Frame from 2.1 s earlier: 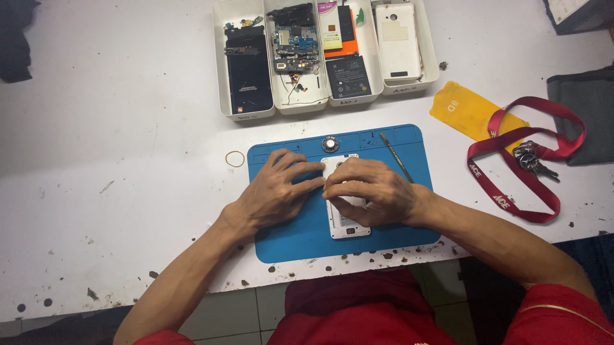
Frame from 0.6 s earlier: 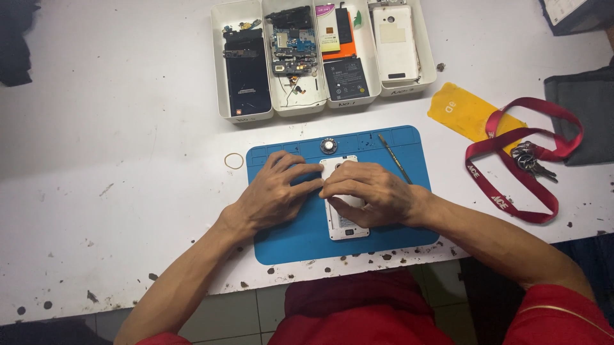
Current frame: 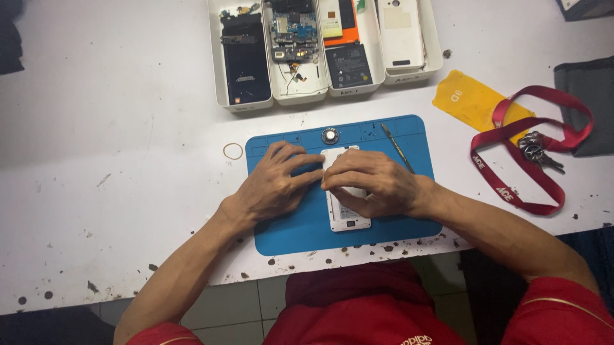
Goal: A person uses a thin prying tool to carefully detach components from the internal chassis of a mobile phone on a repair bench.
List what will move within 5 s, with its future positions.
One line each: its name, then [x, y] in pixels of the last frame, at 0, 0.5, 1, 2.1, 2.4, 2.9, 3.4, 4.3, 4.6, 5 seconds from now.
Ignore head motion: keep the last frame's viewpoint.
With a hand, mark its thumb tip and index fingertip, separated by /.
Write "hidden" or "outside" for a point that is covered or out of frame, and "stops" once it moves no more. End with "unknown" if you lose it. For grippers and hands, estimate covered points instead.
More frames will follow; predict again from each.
left hand: [308, 177]/[328, 174] [307, 177]/[326, 174] [308, 176]/[326, 175] [309, 174]/[320, 177] [306, 174]/[316, 179] [304, 174]/[316, 180] [305, 173]/[324, 176] [293, 160]/[309, 154] [296, 162]/[309, 156] [297, 163]/[309, 158]
right hand: [330, 188]/[321, 190] [331, 187]/[320, 188] [335, 181]/[323, 173] [331, 193]/[333, 191] [329, 189]/[335, 188] [331, 185]/[337, 186] [338, 193]/[344, 193] [402, 60]/[415, 50] [388, 37]/[396, 22] [360, 33]/[369, 14]

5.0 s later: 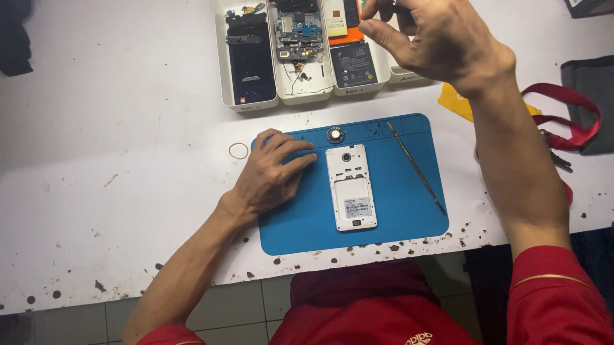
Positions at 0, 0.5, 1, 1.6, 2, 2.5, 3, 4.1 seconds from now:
small precision screwdriver: hidden hidden hidden [339, 107] hidden hidden hidden [391, 117]
left hand: [303, 162]/[315, 157] [291, 149]/[302, 144] [254, 130]/[275, 122] [257, 130]/[276, 128] [254, 127]/[276, 126] [256, 128]/[275, 129] [256, 130]/[275, 129] [311, 157]/[310, 152]
right hand: [366, 31]/[375, 12] [347, 111]/[345, 98] [298, 142]/[291, 134] [323, 111]/[319, 108] [292, 133]/[290, 132] [290, 132]/[296, 132] [295, 139]/[306, 135] [390, 125]/[384, 116]

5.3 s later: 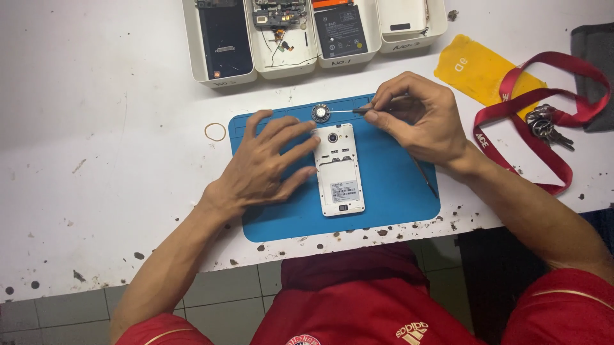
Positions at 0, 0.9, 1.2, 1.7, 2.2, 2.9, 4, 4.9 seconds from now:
small precision screwdriver: [359, 111] [348, 110] [342, 113] [341, 113] [338, 115] [341, 111] stops
left hand: [315, 169]/[323, 142] [321, 151]/[328, 124] stops
right hand: [364, 114]/[374, 107] [354, 110]/[351, 107] [350, 113]/[346, 112] [354, 113]/[345, 113] [354, 115]/[344, 116] [353, 109]/[345, 110] stops

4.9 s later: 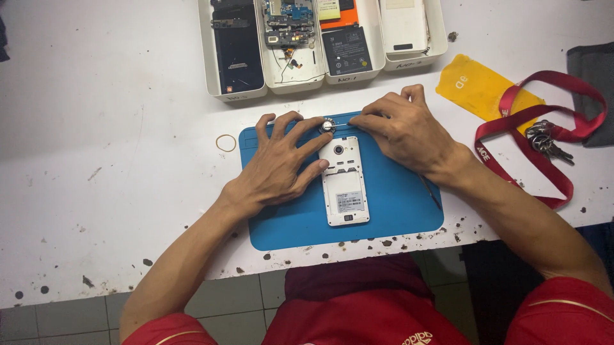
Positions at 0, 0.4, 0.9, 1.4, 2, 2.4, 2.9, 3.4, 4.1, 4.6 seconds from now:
right hand: [362, 124]/[354, 124] [359, 120]/[349, 120] [357, 119]/[348, 121] [363, 118]/[354, 119] [359, 117]/[356, 116] [361, 115]/[358, 117] [363, 115]/[359, 115] [364, 113]/[358, 114] [364, 114]/[352, 116] [367, 111]/[357, 112]

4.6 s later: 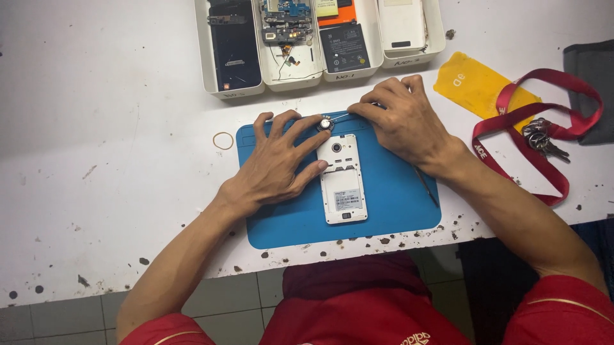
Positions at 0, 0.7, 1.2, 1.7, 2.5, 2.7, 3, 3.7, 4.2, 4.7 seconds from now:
small precision screwdriver: [348, 114] [348, 116] [357, 127] [368, 140] [374, 148] [369, 164] stops
left hand: [325, 161]/[331, 134] [325, 163]/[331, 134] [324, 162]/[331, 135] [323, 162]/[330, 135] [305, 138]/[302, 137] [323, 175]/[325, 145] [327, 185]/[334, 156] stops
right hand: [365, 108]/[355, 110] [359, 112]/[353, 113] [382, 115]/[371, 117] [369, 147]/[353, 134] [374, 135]/[371, 126] [368, 156]/[369, 149] [367, 158]/[370, 151] [365, 167]/[367, 159] [362, 172]/[365, 167] [365, 171]/[360, 167]

